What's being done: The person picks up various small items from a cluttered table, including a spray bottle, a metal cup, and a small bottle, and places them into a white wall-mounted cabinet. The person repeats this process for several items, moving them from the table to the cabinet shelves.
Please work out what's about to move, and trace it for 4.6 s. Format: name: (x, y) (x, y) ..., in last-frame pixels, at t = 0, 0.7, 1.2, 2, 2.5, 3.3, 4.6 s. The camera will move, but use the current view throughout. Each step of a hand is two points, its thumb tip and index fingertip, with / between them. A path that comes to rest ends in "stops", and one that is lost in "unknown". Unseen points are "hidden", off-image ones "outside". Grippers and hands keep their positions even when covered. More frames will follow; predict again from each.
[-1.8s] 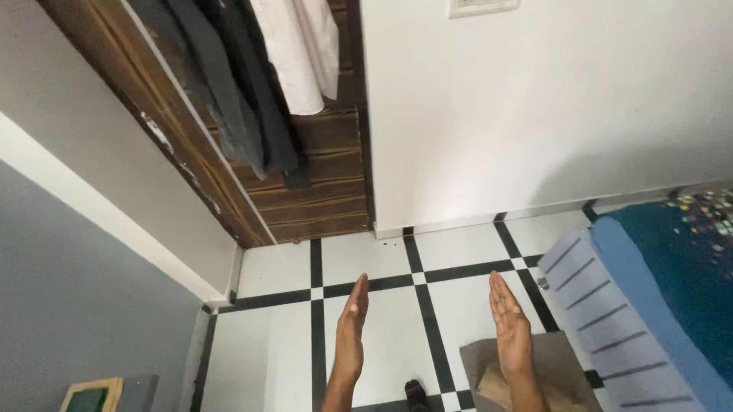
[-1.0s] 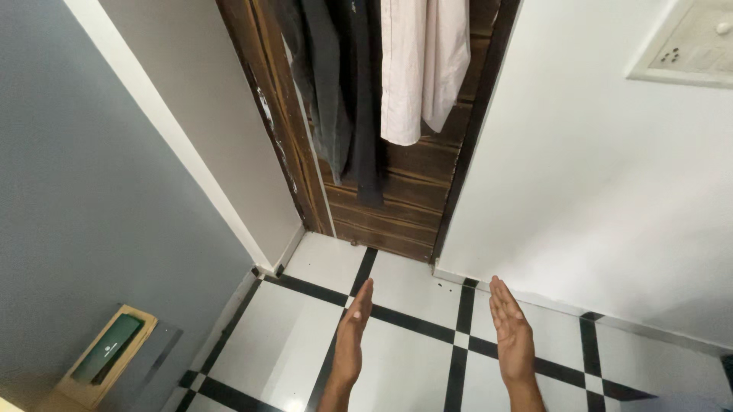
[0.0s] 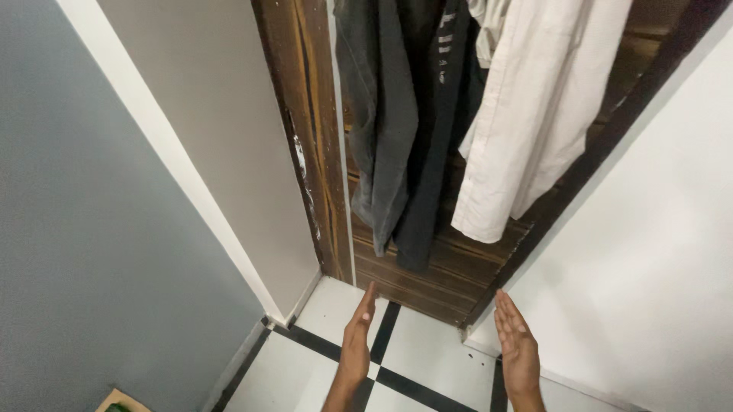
left hand: (363, 310)/(371, 286) (278, 264)/(282, 251) (239, 254)/(233, 249) (198, 295)/(185, 292) (113, 318)/(106, 312) (87, 327)/(92, 319) outside
right hand: (520, 324)/(505, 297) (394, 224)/(383, 216) (324, 188)/(307, 184) (262, 203)/(242, 203) (204, 211)/(185, 214) (179, 225)/(165, 227) (119, 283)/(94, 295)

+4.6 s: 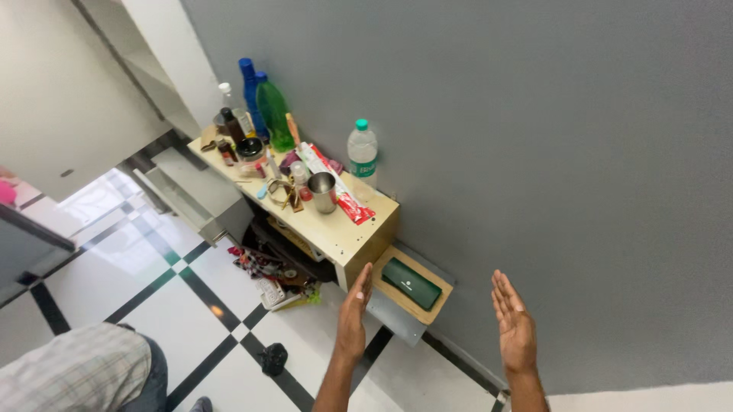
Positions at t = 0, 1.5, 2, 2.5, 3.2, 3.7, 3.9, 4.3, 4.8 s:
left hand: (356, 289)/(367, 266) (276, 333)/(280, 302) (279, 327)/(282, 297) (279, 314)/(284, 287) (280, 298)/(284, 274) (280, 281)/(284, 258) (280, 269)/(284, 248) (277, 252)/(283, 234) (276, 241)/(280, 226)
right hand: (517, 303)/(503, 275) (427, 286)/(414, 262) (429, 282)/(412, 259) (426, 271)/(412, 251) (416, 253)/(403, 233) (413, 233)/(398, 220) (406, 223)/(392, 210) (396, 206)/(384, 197) (379, 199)/(374, 190)

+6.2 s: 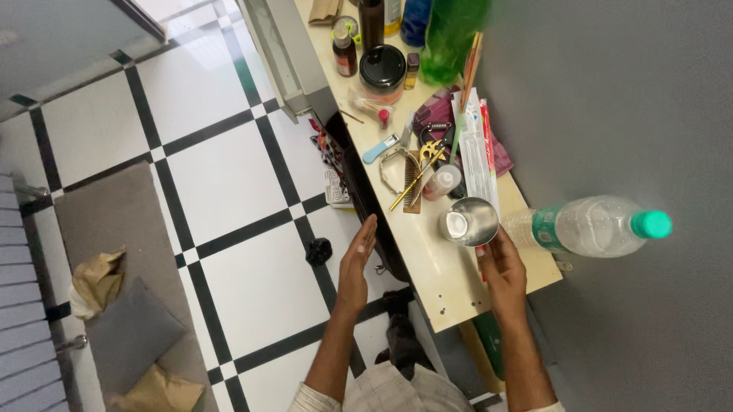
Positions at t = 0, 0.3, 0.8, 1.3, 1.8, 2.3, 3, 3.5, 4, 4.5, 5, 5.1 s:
stainless steel cup: (470, 222) (470, 222) (466, 230) (464, 232) (469, 234) (482, 240) (490, 256) (446, 244) (357, 200) (243, 169) (154, 137) (144, 132)
left hand: (359, 242)/(370, 218) (354, 237)/(366, 216) (351, 243)/(361, 220) (347, 247)/(357, 226) (349, 250)/(359, 224) (350, 251)/(361, 224) (331, 273)/(344, 233) (284, 284)/(294, 237) (204, 282)/(210, 235) (110, 245)/(122, 201) (23, 208)/(45, 166) (14, 201)/(40, 160)
right hand: (481, 250)/(493, 223) (467, 259)/(486, 222) (452, 257)/(471, 225) (451, 255)/(468, 225) (454, 258)/(476, 224) (457, 260)/(485, 227) (459, 267)/(485, 232) (424, 254)/(447, 213) (358, 219)/(370, 178) (270, 195)/(272, 150) (202, 170)/(203, 129) (193, 165)/(194, 125)

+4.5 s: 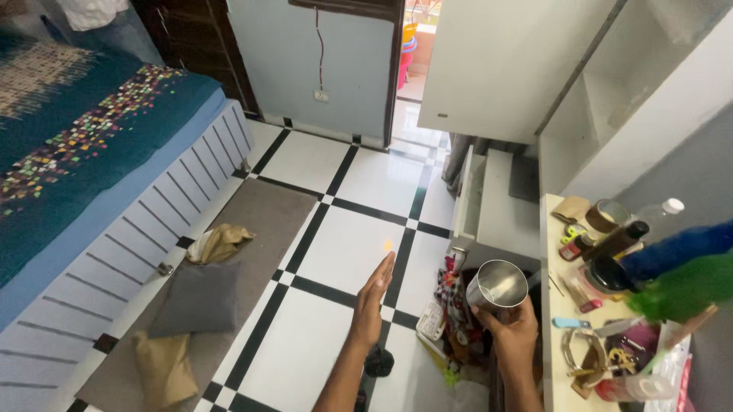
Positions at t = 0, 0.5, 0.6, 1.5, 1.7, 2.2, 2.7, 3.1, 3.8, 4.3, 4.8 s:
stainless steel cup: (498, 287) (465, 250) (461, 246) (483, 176) (490, 168) (481, 150) (470, 123) (474, 112) (497, 93) (524, 95) (559, 119)
left hand: (379, 276)/(390, 254) (347, 227)/(361, 211) (345, 220)/(360, 207) (392, 153)/(399, 147) (400, 146)/(406, 140) (399, 120)/(405, 117) (384, 83)/(392, 83) (394, 76)/(402, 77) (423, 54)/(430, 58) (453, 47)/(461, 53) (500, 45)/(512, 55)
right hand: (475, 310)/(496, 284) (436, 265)/(456, 244) (431, 259)/(450, 238) (464, 182)/(479, 165) (470, 173)/(483, 156) (461, 152)/(473, 136) (448, 120)/(460, 105) (452, 109)/(464, 95) (478, 89)/(491, 77) (503, 84)/(519, 75) (533, 97)/(560, 96)

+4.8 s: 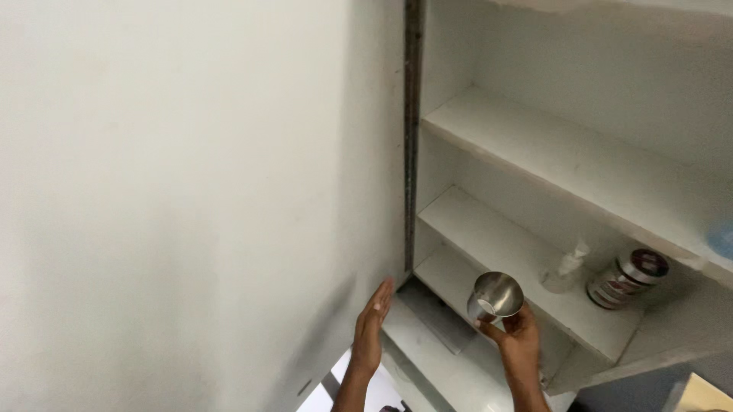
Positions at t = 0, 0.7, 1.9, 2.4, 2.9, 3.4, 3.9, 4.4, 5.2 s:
stainless steel cup: (495, 298) (558, 335) (502, 263) (501, 255) stops
left hand: (377, 299)/(386, 280) (452, 266)/(467, 258) (386, 232)/(402, 226) (373, 236)/(390, 228) (390, 239)/(405, 230) (427, 253)/(441, 244) (468, 293)/(482, 277) (540, 350)/(554, 331) outside
right hand: (478, 323)/(502, 296) (530, 346)/(558, 333) (480, 276)/(506, 260) (476, 264)/(500, 248) (496, 274)/(522, 252) (524, 301)/(549, 284) (577, 379)/(601, 364) outside outside

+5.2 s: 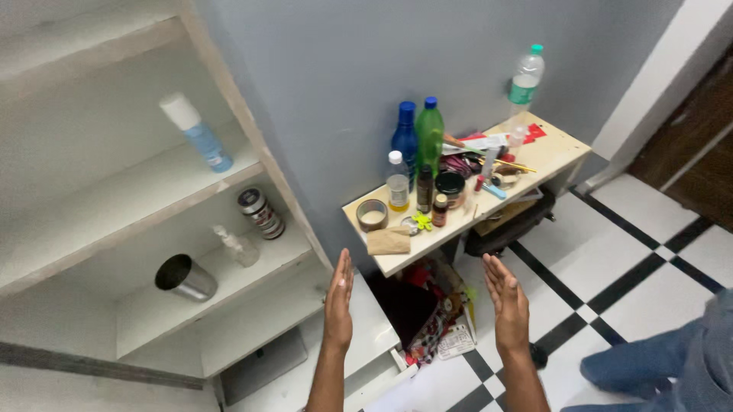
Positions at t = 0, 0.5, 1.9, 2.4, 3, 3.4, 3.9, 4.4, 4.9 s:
left hand: (340, 278)/(342, 252) (431, 279)/(438, 256) (570, 218)/(581, 214) (572, 212)/(587, 210) (648, 193)/(654, 192) (695, 196)/(695, 195) outside outside outside
right hand: (514, 277)/(494, 259) (619, 333)/(600, 302) outside outside outside outside outside outside outside

